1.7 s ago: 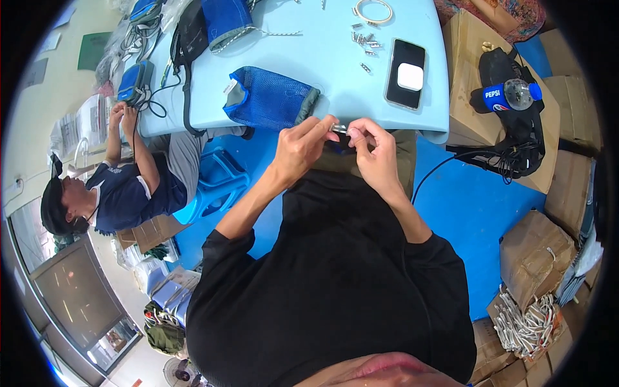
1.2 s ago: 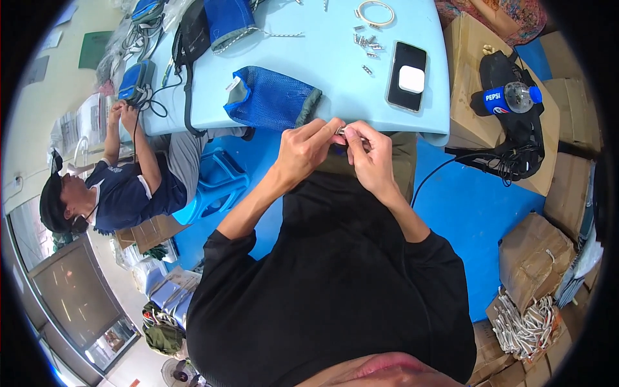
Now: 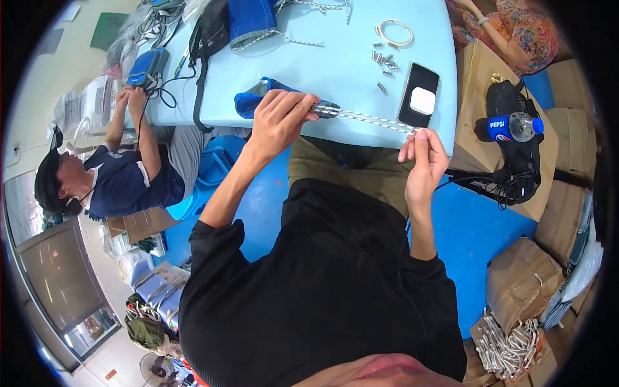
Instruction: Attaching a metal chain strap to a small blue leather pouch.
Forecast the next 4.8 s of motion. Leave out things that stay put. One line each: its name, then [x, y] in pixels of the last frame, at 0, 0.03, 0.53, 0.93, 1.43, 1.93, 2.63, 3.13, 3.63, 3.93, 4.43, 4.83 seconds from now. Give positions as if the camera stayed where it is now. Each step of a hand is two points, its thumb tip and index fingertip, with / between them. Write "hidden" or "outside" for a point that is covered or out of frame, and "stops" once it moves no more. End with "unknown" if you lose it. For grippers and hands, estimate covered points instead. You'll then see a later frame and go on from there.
blue mesh drawstring pouch: [280, 100] [281, 100] [276, 108] [265, 107] [260, 111] [237, 128] [235, 143] [244, 150] [272, 174] [278, 167] [284, 157] [283, 155]
small metal cord lock: [316, 108] [316, 109] [302, 106] [289, 106] [293, 115] [277, 114] [263, 125] [277, 127] [302, 169] [304, 167] [307, 162] [309, 160]
left hand: [315, 115]/[316, 98] [315, 115]/[316, 98] [304, 111]/[304, 96] [288, 109]/[292, 96] [291, 117]/[297, 104] [269, 116]/[278, 103] [258, 130]/[265, 114] [274, 133]/[278, 120] [304, 174]/[306, 159] [350, 177]/[356, 164] [350, 167]/[349, 165] [346, 166]/[347, 165]
right hand: [421, 130]/[409, 138] [422, 131]/[410, 138] [426, 136]/[414, 136] [405, 136]/[388, 134] [359, 137]/[348, 130] [342, 143]/[338, 153] [360, 150]/[356, 154] [362, 148]/[357, 155] [357, 164]/[352, 162] [358, 168]/[355, 166] [368, 164]/[368, 161] [366, 162]/[364, 158]

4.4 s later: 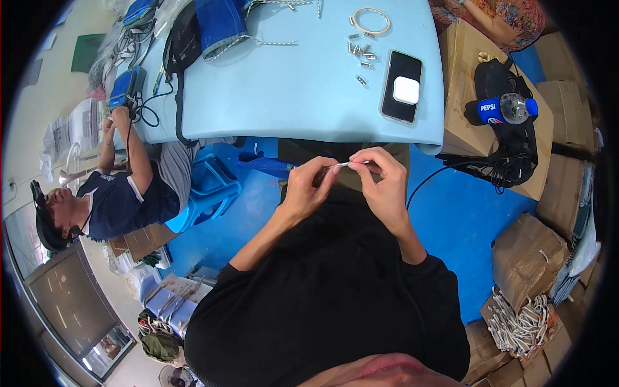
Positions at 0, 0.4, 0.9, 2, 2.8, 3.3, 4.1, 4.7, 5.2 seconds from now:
blue mesh drawstring pouch: [268, 165] [267, 163] [269, 159] [270, 154] [270, 153] [270, 154] [263, 152] [261, 151] [274, 157]
small metal cord lock: [292, 167] [294, 164] [297, 161] [299, 155] [298, 147] hidden hidden hidden hidden
left hand: [336, 167]/[335, 165] [333, 167]/[333, 166] [339, 165]/[340, 161] [336, 162]/[339, 158] [343, 166]/[346, 159] [345, 160]/[348, 153] [333, 154]/[338, 147] [321, 154]/[329, 148] [345, 160]/[348, 163]
right hand: [354, 163]/[354, 160] [352, 162]/[349, 157] [354, 159]/[352, 149] [354, 162]/[350, 155] [354, 163]/[351, 158] [348, 168]/[350, 138] [343, 169]/[345, 149] [341, 171]/[336, 162] [357, 180]/[350, 171]

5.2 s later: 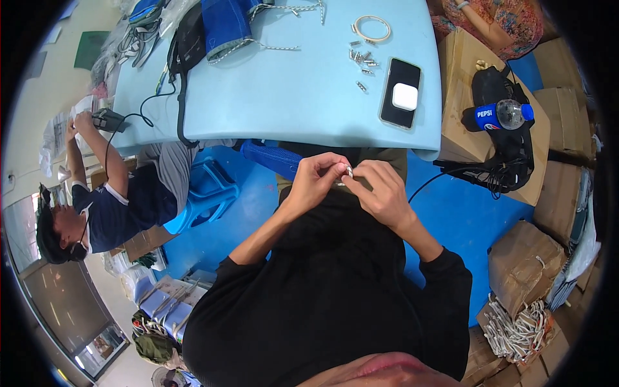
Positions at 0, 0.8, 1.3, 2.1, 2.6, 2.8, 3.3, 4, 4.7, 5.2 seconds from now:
blue mesh drawstring pouch: [275, 160] [289, 160] [290, 160] [287, 161] [290, 156] [290, 157] [280, 161] [292, 161] stops
left hand: [344, 165]/[347, 167] [339, 168]/[342, 166] [350, 175]/[352, 166] [346, 164]/[350, 163] [349, 158]/[352, 154] [344, 154]/[348, 153] [338, 153]/[341, 152] [345, 168]/[351, 163] [347, 188]/[348, 181] [346, 179]/[351, 171]
right hand: [355, 184]/[349, 175] [363, 169]/[357, 173] [359, 177]/[354, 179] [365, 176]/[359, 166] [363, 168]/[361, 159] [367, 166]/[367, 159] [355, 181]/[360, 173] [360, 161]/[351, 170] [351, 185]/[347, 182] [352, 178]/[350, 178]

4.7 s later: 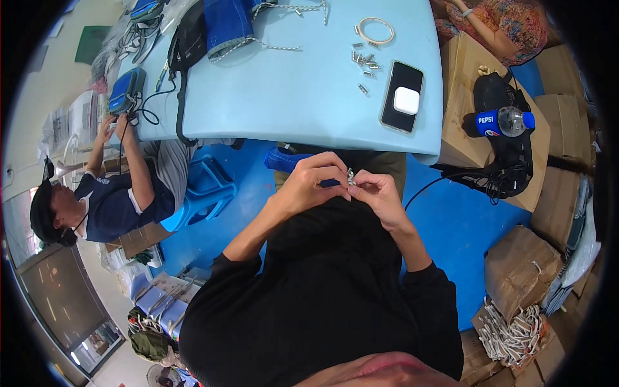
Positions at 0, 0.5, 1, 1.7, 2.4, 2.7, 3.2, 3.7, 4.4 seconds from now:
left hand: [346, 190]/[348, 184] [345, 182]/[350, 173] [346, 177]/[351, 167] [357, 190]/[361, 180] [358, 195]/[364, 187] [357, 194]/[363, 186] [358, 183]/[364, 169] [357, 175]/[358, 171] [350, 182]/[352, 182]
right hand: [350, 187]/[346, 185] [351, 181]/[350, 180] [352, 176]/[350, 174] [368, 187]/[362, 188] [363, 195]/[361, 190] [365, 194]/[363, 189] [362, 185]/[361, 177] [361, 178]/[362, 171] [363, 186]/[370, 193]

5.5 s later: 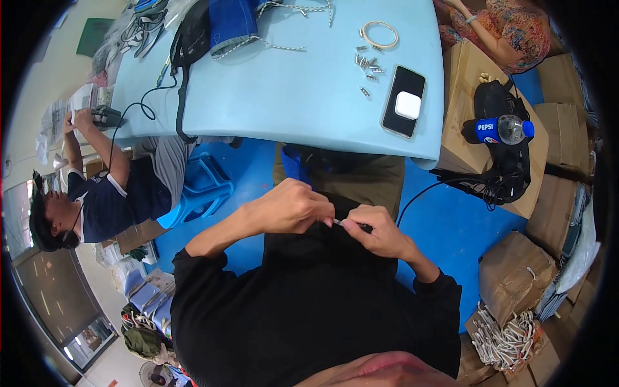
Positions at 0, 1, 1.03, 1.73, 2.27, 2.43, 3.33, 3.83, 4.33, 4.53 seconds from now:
blue mesh drawstring pouch: [297, 168] [342, 137] [348, 141] [316, 177] [313, 91] outside outside stops
blue mesh drawstring pouch: hidden outside outside outside outside outside outside [305, 3] [319, 102] [335, 96]
left hand: [321, 220]/[326, 219] [310, 134]/[316, 129] [314, 139]/[320, 134] [324, 164]/[306, 128] [315, 48]/[313, 34] outside [313, 6]/[321, 0] [259, 29]/[248, 20] [290, 122]/[296, 109] [311, 139]/[311, 118]
right hand: [342, 224]/[352, 228] [311, 185]/[341, 141] [304, 183]/[339, 139] [320, 157]/[328, 142] [361, 180]/[362, 180] [370, 185]/[370, 185] [383, 193]/[382, 195] [363, 179]/[360, 177] [322, 131]/[325, 112] [336, 125]/[360, 101]

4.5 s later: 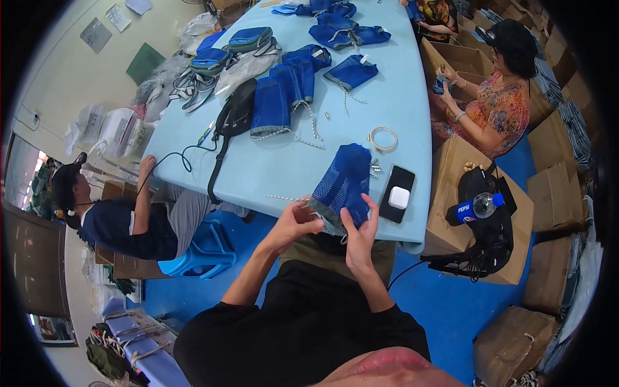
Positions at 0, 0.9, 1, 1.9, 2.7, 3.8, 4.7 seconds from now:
blue mesh drawstring pouch: [343, 187] [356, 185] [358, 186] [364, 190] [364, 191] [371, 200] [380, 197]
left hand: [321, 219]/[323, 203] [295, 190]/[296, 196] [296, 188]/[297, 190] [299, 169]/[306, 163] [290, 191]/[303, 189] [267, 214]/[281, 207] [263, 219]/[276, 223]
right hand: [341, 210]/[362, 193] [357, 209]/[360, 198] [364, 210]/[358, 207] [384, 211]/[356, 214] [384, 212]/[365, 213] [395, 222]/[393, 193] [390, 227]/[407, 204]

